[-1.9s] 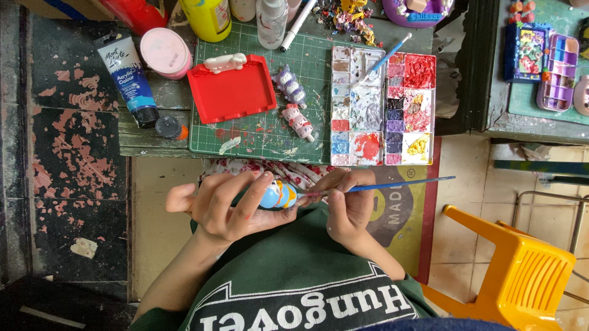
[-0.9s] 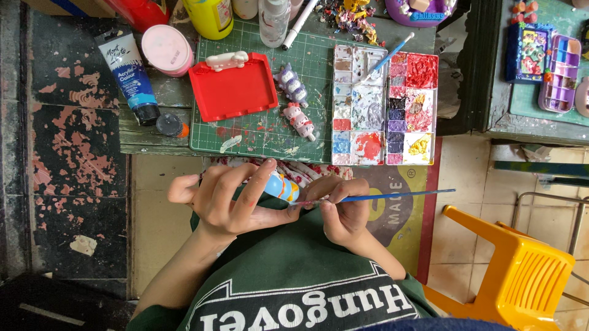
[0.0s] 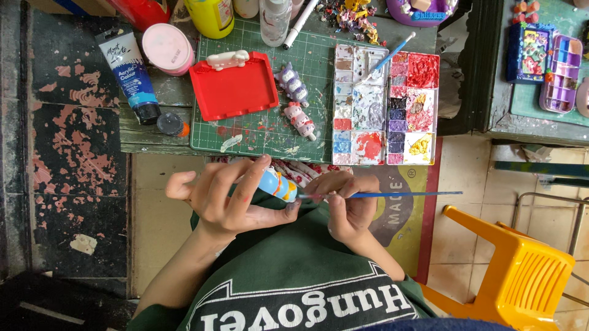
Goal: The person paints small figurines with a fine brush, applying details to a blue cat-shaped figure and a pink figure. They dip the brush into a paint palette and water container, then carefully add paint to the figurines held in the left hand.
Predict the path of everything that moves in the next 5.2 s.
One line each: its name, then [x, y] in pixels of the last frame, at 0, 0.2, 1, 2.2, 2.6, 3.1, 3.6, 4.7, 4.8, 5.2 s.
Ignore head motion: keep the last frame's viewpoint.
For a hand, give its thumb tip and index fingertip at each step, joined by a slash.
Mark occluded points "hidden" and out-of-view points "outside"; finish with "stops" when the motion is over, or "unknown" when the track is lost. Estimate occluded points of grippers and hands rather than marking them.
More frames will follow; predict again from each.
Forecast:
blue cat figurine with orange stripes: [278, 185] [276, 185] [270, 179] [267, 184] [269, 191] [269, 195] stops
thin dark blue paintbrush: [381, 194] [373, 200] [371, 188] [367, 156] [367, 171] [367, 190] [368, 192] [377, 193] [378, 193] [368, 201]
left hand: [299, 195]/[263, 159] [300, 201]/[259, 157] [294, 197]/[252, 154] [276, 215]/[264, 151] [274, 228]/[271, 155] [277, 232]/[272, 159] [277, 236]/[272, 158] stops
right hand: [333, 195]/[343, 191] [324, 201]/[334, 197] [328, 185]/[338, 184] [324, 171]/[322, 167] [312, 183]/[314, 179] [301, 195]/[308, 189] [300, 197]/[307, 191] [309, 196]/[313, 191] [311, 196]/[315, 191] [298, 203]/[307, 199]

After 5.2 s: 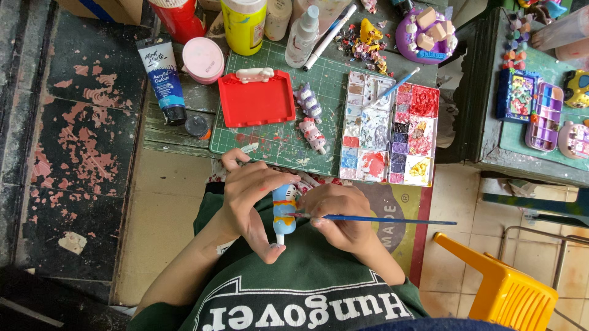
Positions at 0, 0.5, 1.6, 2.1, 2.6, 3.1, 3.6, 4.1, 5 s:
blue cat figurine with orange stripes: [284, 210] [280, 208] [274, 185] [281, 173] [299, 163] [315, 160] [312, 160] [300, 162] [290, 157]
thin dark blue paintbrush: [373, 219] [375, 214] [342, 197] [339, 201] [343, 193] [344, 198] [423, 204] [412, 201] [398, 199]
left hand: [288, 248]/[288, 177] [286, 243]/[284, 176] [296, 202]/[259, 168] [298, 194]/[259, 152] [307, 185]/[281, 133] [315, 182]/[301, 130] [301, 183]/[302, 134] [295, 185]/[286, 140] [296, 172]/[280, 126]
right hand: [310, 217]/[318, 213] [315, 211]/[318, 209] [318, 182]/[312, 176] [300, 191]/[311, 183] [310, 181]/[322, 175] [318, 182]/[326, 178] [411, 175]/[412, 172] [397, 172]/[399, 169] [385, 171]/[387, 167]

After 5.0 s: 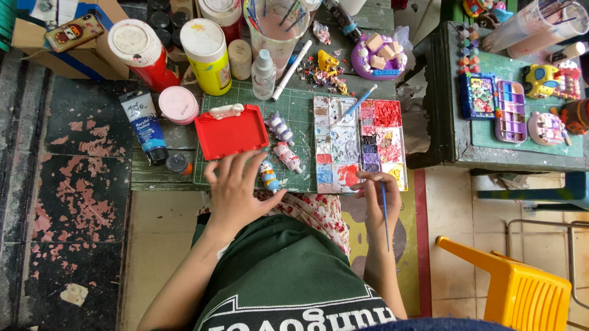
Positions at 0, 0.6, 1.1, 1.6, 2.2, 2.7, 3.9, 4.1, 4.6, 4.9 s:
pink cat figurine with red bows: [287, 157] [287, 157] [287, 172] [269, 170] [272, 184] [269, 182] [197, 182] [202, 182] [175, 181] [153, 183]
thin dark blue paintbrush: [385, 208] [388, 211] [342, 239] [367, 224] [351, 220] [348, 215] hidden hidden hidden hidden
left hand: [284, 193]/[263, 153] [301, 177]/[278, 135] [293, 189]/[274, 147] [276, 187]/[252, 152] [280, 198]/[264, 171] [285, 197]/[262, 159] [229, 191]/[188, 159] [232, 191]/[194, 160] [213, 193]/[168, 162] [197, 191]/[144, 165]
right hand: [369, 182]/[370, 178] [375, 187]/[376, 183] [329, 210]/[330, 205] [358, 195]/[355, 190] [336, 196]/[334, 189] [330, 197]/[329, 188] [256, 23]/outside [255, 23]/outside outside [396, 127]/[389, 131]

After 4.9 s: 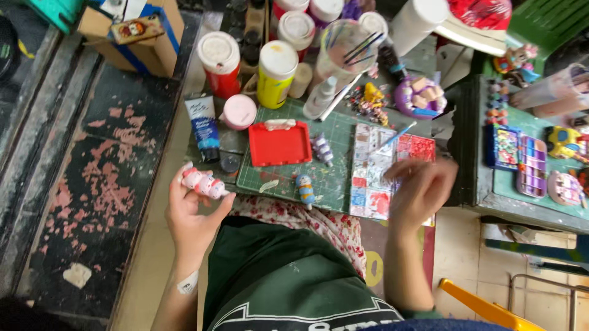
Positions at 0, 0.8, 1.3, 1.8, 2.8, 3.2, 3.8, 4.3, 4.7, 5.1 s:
pink cat figurine with red bows: [203, 183] [214, 186] [215, 188] [215, 188] [208, 181] [205, 181] [204, 185] [208, 187] [213, 185] [214, 183]
thin red paintbrush: hidden [318, 233] [317, 242] [323, 230] [356, 248] [362, 247] [388, 259] [402, 256] [370, 58] [356, 45]
left hand: [232, 195]/[191, 164] [242, 201]/[201, 165] [243, 203]/[202, 166] [243, 202]/[203, 165] [239, 198]/[196, 162] [236, 198]/[193, 163] [235, 201]/[192, 167] [237, 204]/[197, 169] [241, 200]/[200, 163] [242, 198]/[203, 161]
right hand: [430, 168]/[422, 170] [301, 228]/[308, 227] [309, 240]/[310, 233] [313, 231]/[319, 225] [359, 254]/[361, 248] [364, 247]/[365, 247] [390, 250]/[387, 256] [411, 253]/[404, 252] [365, 60]/[378, 59] [357, 36]/[374, 37]

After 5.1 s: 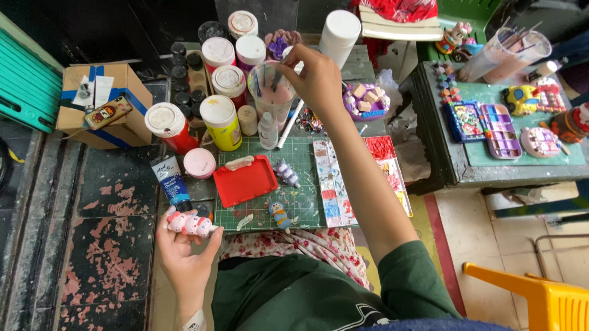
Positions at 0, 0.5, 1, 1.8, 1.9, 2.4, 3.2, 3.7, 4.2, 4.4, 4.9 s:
pink cat figurine with red bows: [190, 224] [192, 222] [188, 226] [198, 230] [197, 230] [225, 231] [236, 233] [253, 233] [288, 237] [291, 243] [291, 259]
thin red paintbrush: [280, 74] [305, 89] [332, 106] [368, 249] [369, 252] [442, 237] [440, 229] [456, 230] [358, 266] [368, 248] [379, 260]
left hand: [220, 230]/[176, 207] [221, 229]/[176, 206] [219, 233]/[170, 209] [229, 240]/[184, 215] [228, 240]/[183, 215] [249, 249]/[215, 211] [258, 251]/[230, 212] [274, 251]/[245, 211] [305, 255]/[277, 211] [308, 261]/[279, 219] [316, 272]/[279, 239]
right hand: [278, 66]/[291, 63] [282, 69]/[296, 69] [332, 111]/[339, 103] [373, 239]/[366, 248] [367, 243]/[364, 255] [430, 229]/[433, 229] [427, 219]/[426, 221] [459, 225]/[450, 219] [330, 257]/[336, 250] [342, 251]/[344, 248] [346, 261]/[352, 254]

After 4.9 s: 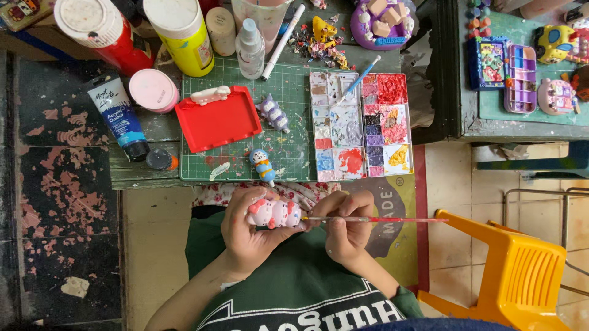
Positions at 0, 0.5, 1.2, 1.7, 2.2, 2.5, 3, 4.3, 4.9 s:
pink cat figurine with red bows: [274, 213] [274, 221] stops
thin red paintbrush: [374, 220] [381, 232] [380, 235] [381, 236] [380, 236] [380, 235] stops
left hand: [301, 227]/[261, 192] [301, 231]/[265, 203] [302, 230]/[264, 204] [301, 232]/[266, 208] [302, 232]/[265, 208] [302, 233]/[264, 208] [301, 232]/[264, 209] [298, 234]/[258, 202] [297, 231]/[260, 207]
right hand: [336, 219]/[343, 210] [332, 227]/[348, 221] [331, 225]/[347, 220] [331, 228]/[347, 222] [331, 229]/[346, 222] [333, 228]/[346, 222] [331, 227]/[345, 222] [340, 231]/[353, 224] [334, 232]/[348, 225]

